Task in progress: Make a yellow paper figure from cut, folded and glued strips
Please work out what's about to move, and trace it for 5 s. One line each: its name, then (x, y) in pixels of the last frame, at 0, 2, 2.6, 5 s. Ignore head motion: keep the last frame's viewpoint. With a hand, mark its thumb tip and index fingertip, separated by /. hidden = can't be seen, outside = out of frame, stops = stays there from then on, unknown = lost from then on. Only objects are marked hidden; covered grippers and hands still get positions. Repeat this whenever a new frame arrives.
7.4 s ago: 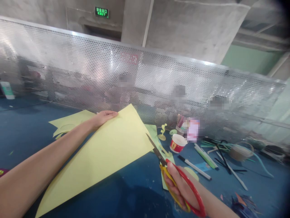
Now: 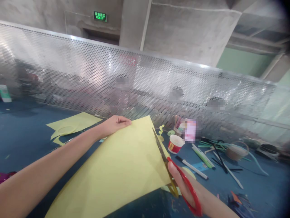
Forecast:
large yellow paper sheet: (120, 170) (125, 172) (125, 173) (128, 176)
left hand: (132, 123)/(135, 126) (136, 126)/(140, 127) (138, 128)/(140, 132) (152, 131)/(150, 133)
right hand: (166, 159)/(159, 175) (168, 157)/(162, 176) (170, 160)/(160, 174) (167, 164)/(166, 180)

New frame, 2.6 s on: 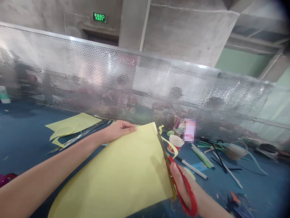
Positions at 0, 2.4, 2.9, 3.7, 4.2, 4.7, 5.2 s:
large yellow paper sheet: (125, 174) (128, 177) (128, 177) (118, 172) (121, 134) (167, 139) (126, 184)
scissors with red and yellow handles: (175, 170) (172, 168) (169, 169) (166, 170) (153, 169) (155, 172) (155, 172)
left hand: (137, 129)/(140, 133) (151, 131)/(150, 134) (152, 133)/(149, 137) (140, 127)/(142, 128) (115, 101)/(119, 100) (145, 121)/(153, 118) (131, 145)/(129, 138)
right hand: (169, 160)/(160, 175) (166, 165)/(165, 180) unknown

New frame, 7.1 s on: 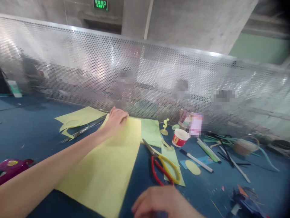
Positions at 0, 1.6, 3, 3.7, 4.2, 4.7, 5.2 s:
large yellow paper sheet: (108, 165) (119, 168) (121, 164) stops
left hand: (124, 118)/(127, 120) (102, 205)/(102, 197) (97, 183)/(88, 190) (97, 183)/(89, 191) (96, 192)/(120, 194) (98, 201)/(119, 193) (109, 212)/(126, 193)
right hand: (143, 197)/(143, 202) (151, 203)/(146, 197) (147, 185)/(154, 190) (147, 185)/(155, 190) (147, 185)/(155, 188) (150, 184)/(155, 185) (156, 184)/(150, 183)

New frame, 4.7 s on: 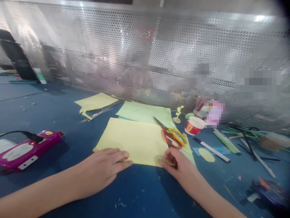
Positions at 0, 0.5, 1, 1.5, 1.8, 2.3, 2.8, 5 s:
large yellow paper sheet: (134, 142) (134, 141) (133, 141) (134, 141) (134, 141) (135, 142) (134, 142) (168, 122)
left hand: (116, 168)/(134, 164) (126, 177)/(140, 165) (126, 180)/(140, 165) (126, 180)/(140, 165) (126, 180)/(140, 164) (127, 179)/(142, 165) (126, 180)/(141, 165) (129, 90)/(141, 106)
right hand: (162, 162)/(167, 163) (169, 162)/(162, 160) (151, 183)/(141, 164) (164, 182)/(152, 163) (173, 184)/(161, 165) (175, 183)/(163, 165) (183, 182)/(170, 163) (217, 124)/(208, 121)

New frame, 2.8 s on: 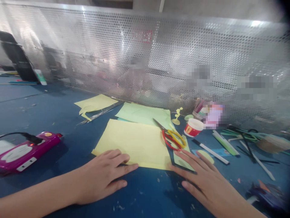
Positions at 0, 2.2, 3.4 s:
large yellow paper sheet: (133, 144) (166, 124) (147, 130)
scissors with red and yellow handles: (170, 136) hidden (178, 136)
left hand: (124, 182)/(140, 167) (128, 92)/(140, 108) (144, 117)/(145, 118)
right hand: (181, 185)/(168, 165) (214, 126)/(206, 123) (179, 141)/(177, 138)

